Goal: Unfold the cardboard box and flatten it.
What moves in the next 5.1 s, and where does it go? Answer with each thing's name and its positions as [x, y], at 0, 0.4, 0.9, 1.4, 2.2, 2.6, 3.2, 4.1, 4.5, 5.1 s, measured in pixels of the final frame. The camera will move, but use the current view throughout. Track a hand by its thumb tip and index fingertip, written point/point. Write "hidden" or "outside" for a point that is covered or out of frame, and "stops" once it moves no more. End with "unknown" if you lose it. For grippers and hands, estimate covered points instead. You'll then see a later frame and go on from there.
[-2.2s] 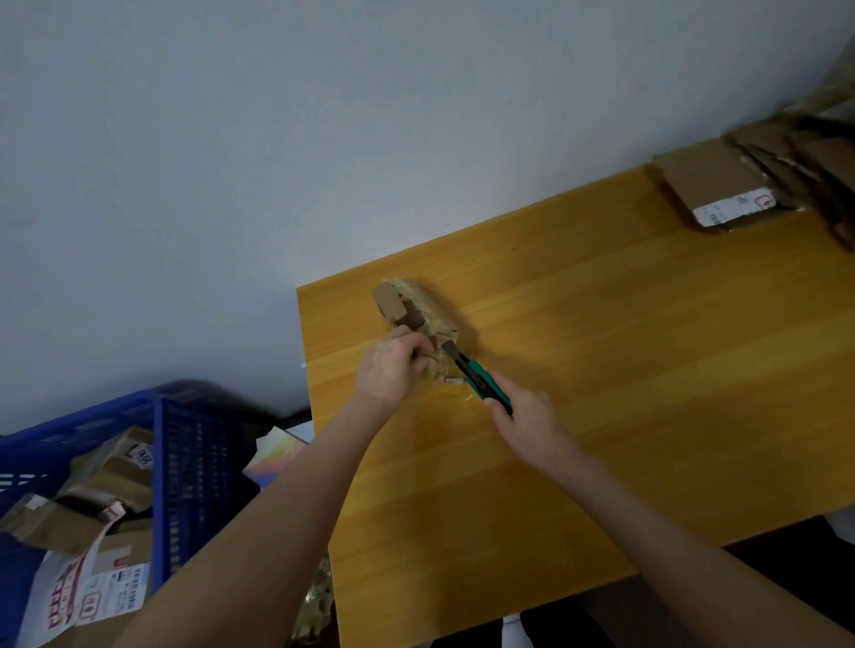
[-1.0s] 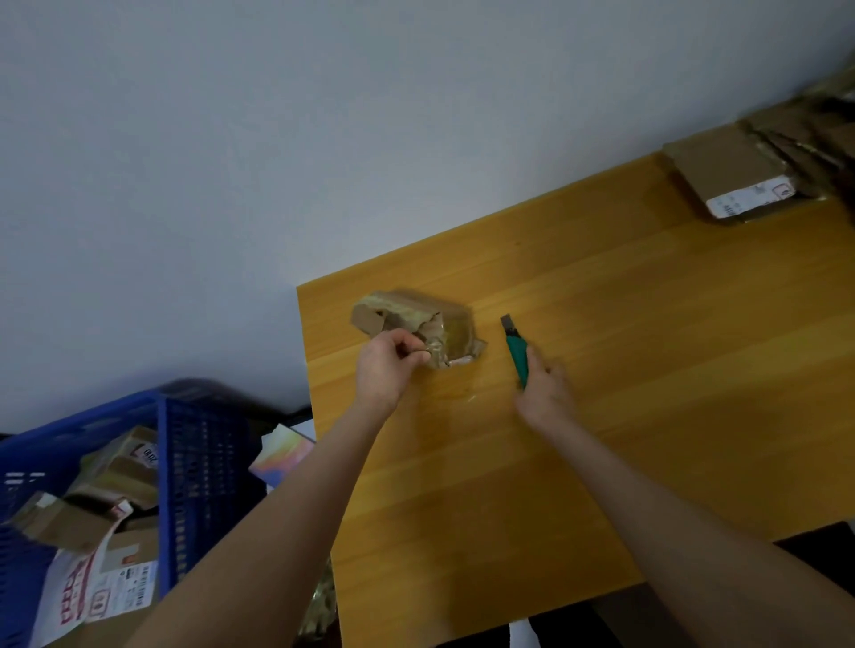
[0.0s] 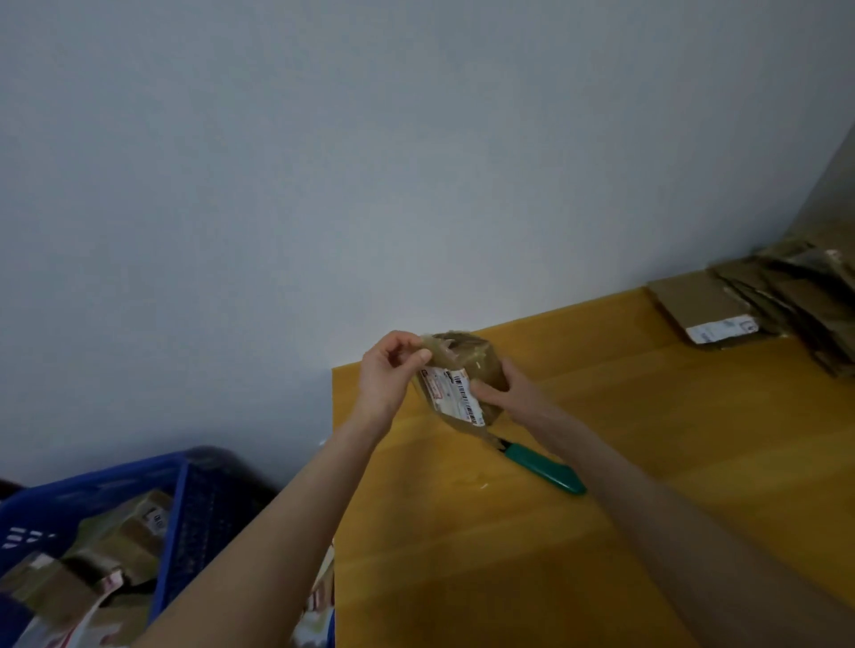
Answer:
small taped cardboard box: [460, 381] [460, 358] [466, 352] [461, 379] [451, 460] [448, 456] [452, 420] [439, 419] [432, 420] [438, 471]
green utility knife: [538, 464] [538, 464] [538, 464] [538, 464] [523, 451] [551, 428] [574, 443] stops
left hand: [425, 356]/[422, 352] [443, 337]/[402, 288] [433, 350]/[394, 330] [423, 370]/[391, 356] [489, 468]/[464, 416] [488, 468]/[461, 413] [452, 404]/[452, 400] [414, 418]/[408, 411] [394, 424]/[399, 415] [457, 475]/[439, 432]
right hand: [457, 385]/[469, 362] [469, 371]/[489, 332] [494, 351]/[492, 328] [500, 367]/[504, 356] [532, 461]/[537, 439] [553, 439]/[565, 425] [463, 416]/[462, 410] [480, 420]/[492, 411] [476, 411]/[498, 409] [475, 456]/[489, 473]

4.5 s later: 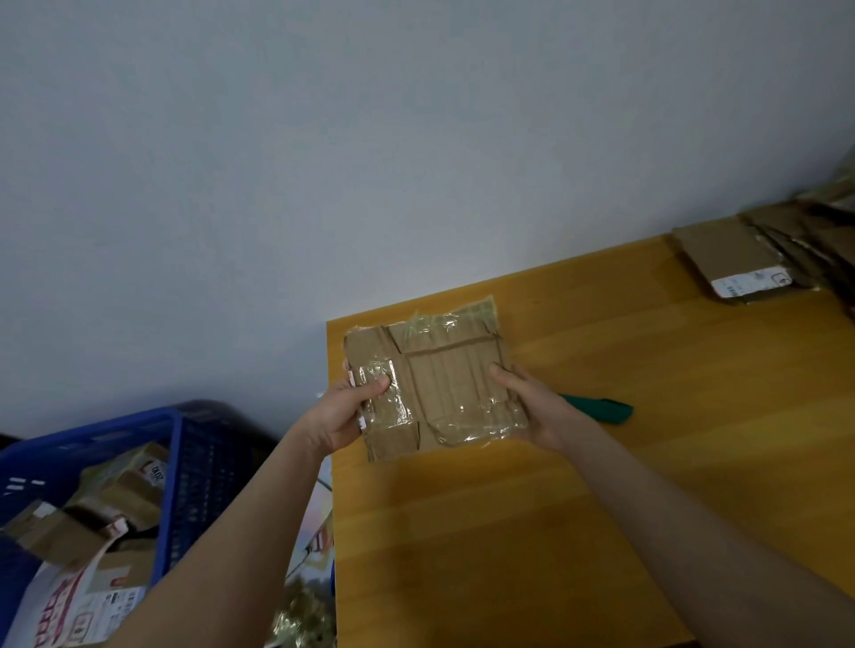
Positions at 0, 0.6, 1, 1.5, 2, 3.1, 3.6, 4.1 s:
small taped cardboard box: [433, 381] [439, 428] [447, 437] [449, 434] [451, 434] [454, 437] [457, 438] [481, 479]
green utility knife: [593, 408] [593, 408] [562, 400] [531, 404] [549, 397] [576, 394] stops
left hand: [392, 385]/[398, 374] [459, 435]/[440, 390] [473, 455]/[451, 403] [478, 452]/[459, 402] [478, 451]/[462, 404] [452, 440]/[433, 408] [450, 438]/[430, 407] [473, 477]/[445, 428]
right hand: [482, 372]/[504, 368] [478, 416]/[492, 433] [563, 405]/[568, 393] [523, 386]/[516, 400] [547, 393]/[540, 382] [457, 433]/[462, 395] [457, 431]/[461, 393] [504, 466]/[544, 422]

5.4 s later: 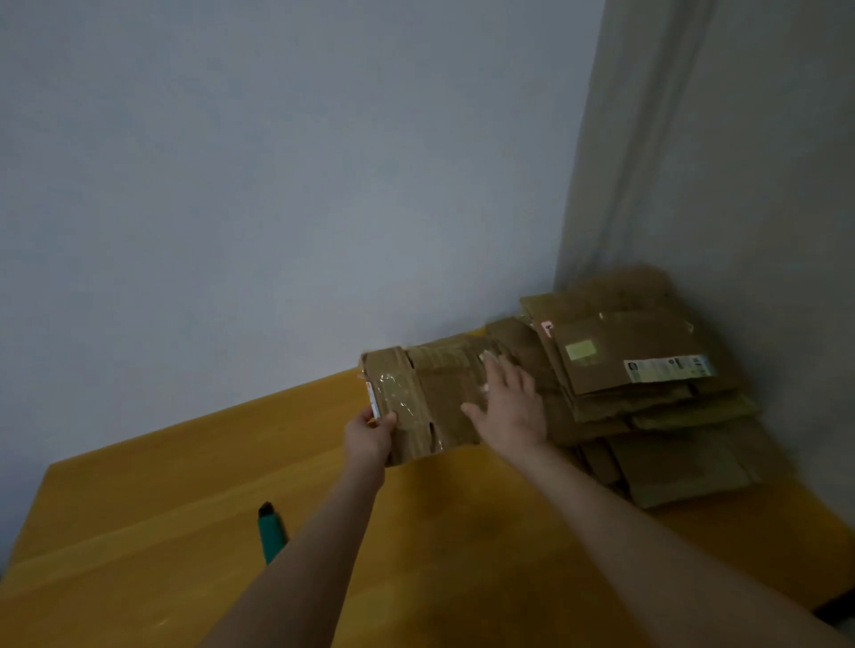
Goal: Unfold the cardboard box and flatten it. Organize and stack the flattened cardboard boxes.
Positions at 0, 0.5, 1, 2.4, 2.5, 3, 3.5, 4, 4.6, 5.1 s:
small taped cardboard box: [434, 398] [463, 354] [446, 378] [402, 379] [402, 379] [408, 375] stops
green utility knife: [272, 534] [272, 534] [272, 534] [214, 501] [213, 495] [213, 529] stops
bunch of flattened boxes with yellow sticker: [625, 345] [625, 345] [625, 345] [625, 345] [625, 345] [625, 345] [606, 349] [602, 348] [618, 347] [613, 363]
left hand: [392, 415]/[382, 409] [426, 364]/[422, 367] [415, 400]/[405, 408] [217, 536]/[219, 493] [222, 521]/[218, 485] [421, 374]/[413, 344] [605, 361]/[566, 356] [578, 355]/[548, 361] [613, 350]/[588, 356] [594, 371]/[551, 369]
right hand: [461, 400]/[487, 346] [460, 396]/[468, 343] [479, 417]/[449, 379] [343, 465]/[306, 432] [349, 456]/[311, 421] [451, 373]/[435, 332] [636, 366]/[678, 323] [618, 363]/[656, 324] [641, 340]/[673, 316] [635, 371]/[686, 336]

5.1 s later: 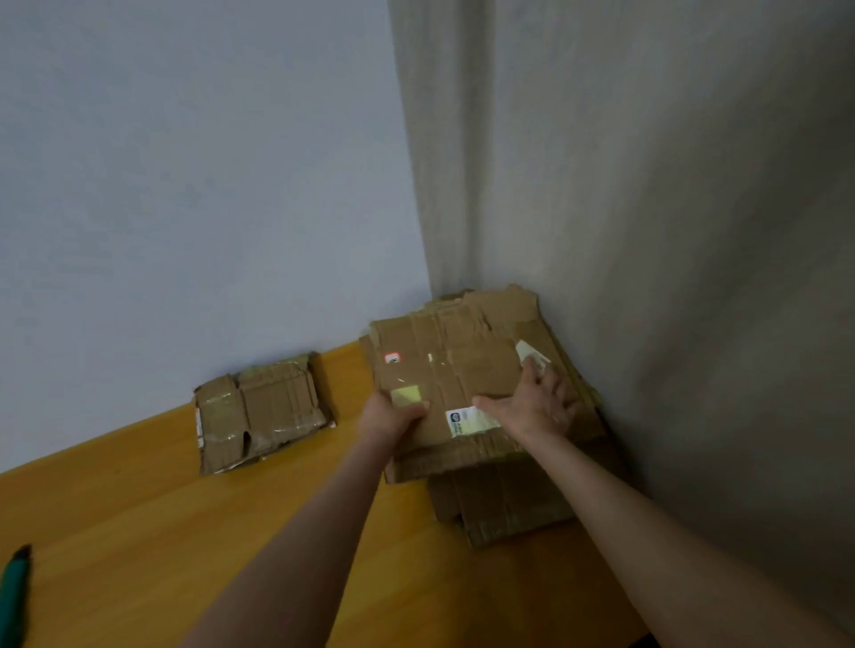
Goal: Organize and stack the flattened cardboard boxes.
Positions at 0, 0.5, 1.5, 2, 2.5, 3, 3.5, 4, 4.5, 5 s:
bunch of flattened boxes with yellow sticker: [464, 383] [440, 384] [238, 578] [347, 532] stops
flattened box with 060 label: hidden hidden [404, 439] [396, 434] [407, 422] [297, 456] [174, 610] [165, 622] [216, 500] [216, 500]
left hand: [429, 399]/[396, 395] [385, 400]/[371, 406] [156, 618]/[123, 621] [323, 470]/[310, 444] [330, 402]/[309, 402] [245, 436]/[224, 444] [145, 604]/[107, 624] [172, 585]/[98, 589] [370, 376]/[337, 366] [403, 353]/[390, 353]
right hand: [473, 397]/[533, 353] [473, 394]/[527, 372] [279, 572]/[321, 507] [417, 458]/[463, 409] [486, 390]/[490, 389] [396, 431]/[401, 428] [259, 584]/[293, 503] [267, 580]/[300, 497] [400, 369]/[426, 330] [428, 356]/[446, 347]

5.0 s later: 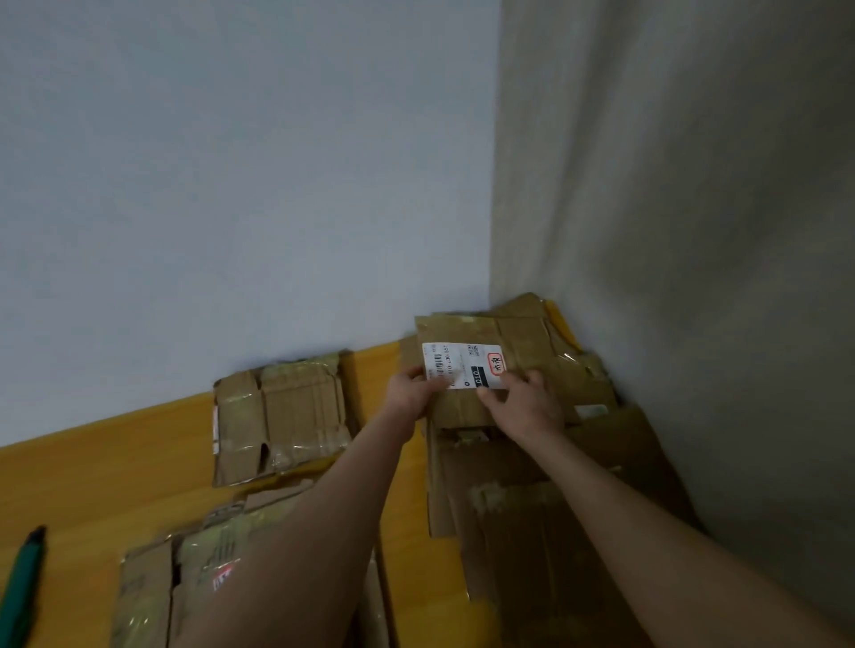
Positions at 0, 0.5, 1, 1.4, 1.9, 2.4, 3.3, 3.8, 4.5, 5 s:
flattened box with 010 label and red stamp: [488, 366] [398, 357] [342, 353] [373, 295] [301, 310] [309, 387] [116, 357] [319, 408] [275, 397] [276, 422]
plain flattened cardboard box: hidden hidden hidden [396, 393] [374, 362] [401, 345] [333, 417] [397, 379] [356, 372] [339, 370]
left hand: [450, 380]/[433, 372] [313, 370]/[324, 366] [252, 374]/[262, 370] [277, 319]/[291, 313] [255, 371]/[267, 377] [234, 417]/[238, 416] [78, 423]/[112, 409] [276, 419]/[273, 419] [208, 406]/[200, 405] [235, 438]/[187, 420]
right hand: [480, 386]/[501, 372] [415, 334]/[474, 302] [391, 351]/[411, 358] [466, 312]/[466, 323] [407, 372]/[465, 334] [387, 341]/[389, 364] [359, 390]/[385, 396] [370, 371]/[392, 367] [317, 389]/[370, 352] [283, 436]/[340, 391]

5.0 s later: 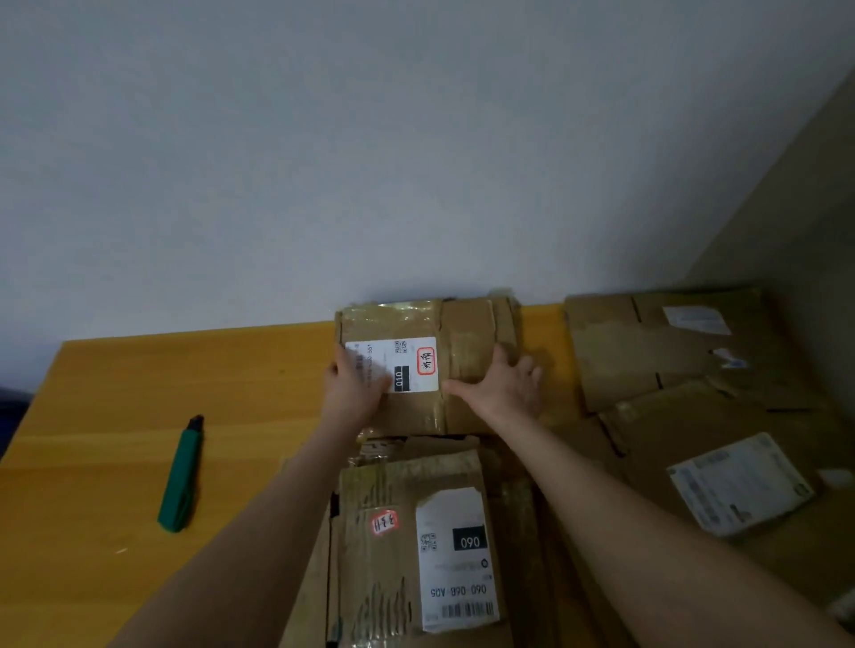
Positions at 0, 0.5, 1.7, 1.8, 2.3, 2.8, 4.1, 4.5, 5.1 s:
small taped cardboard box: [416, 382] [416, 382] [416, 382] [416, 382] [416, 382] [420, 373] [392, 592] [401, 564] [422, 408]
bunch of flattened boxes with yellow sticker: [518, 548] [518, 548] [518, 548] [518, 548] [518, 548] [518, 548] [518, 548] [528, 536] [523, 400]
flattened box with 010 label and red stamp: [427, 366] [441, 356] [403, 489] [405, 487] [416, 480] [416, 533] [416, 533] [317, 490] [344, 399]
left hand: [391, 373]/[343, 345] [400, 373]/[351, 342] [319, 570]/[266, 558] [320, 569]/[243, 550] [355, 549]/[290, 510] [390, 395]/[347, 357] [320, 589]/[298, 520] outside/[407, 570] [403, 485]/[419, 418]
right hand: [443, 382]/[500, 347] [455, 366]/[514, 337] [435, 602]/[523, 530] [439, 596]/[527, 528] [455, 575]/[530, 500] [442, 417]/[489, 362] [450, 601]/[505, 513] outside/[424, 569] [468, 505]/[447, 411]

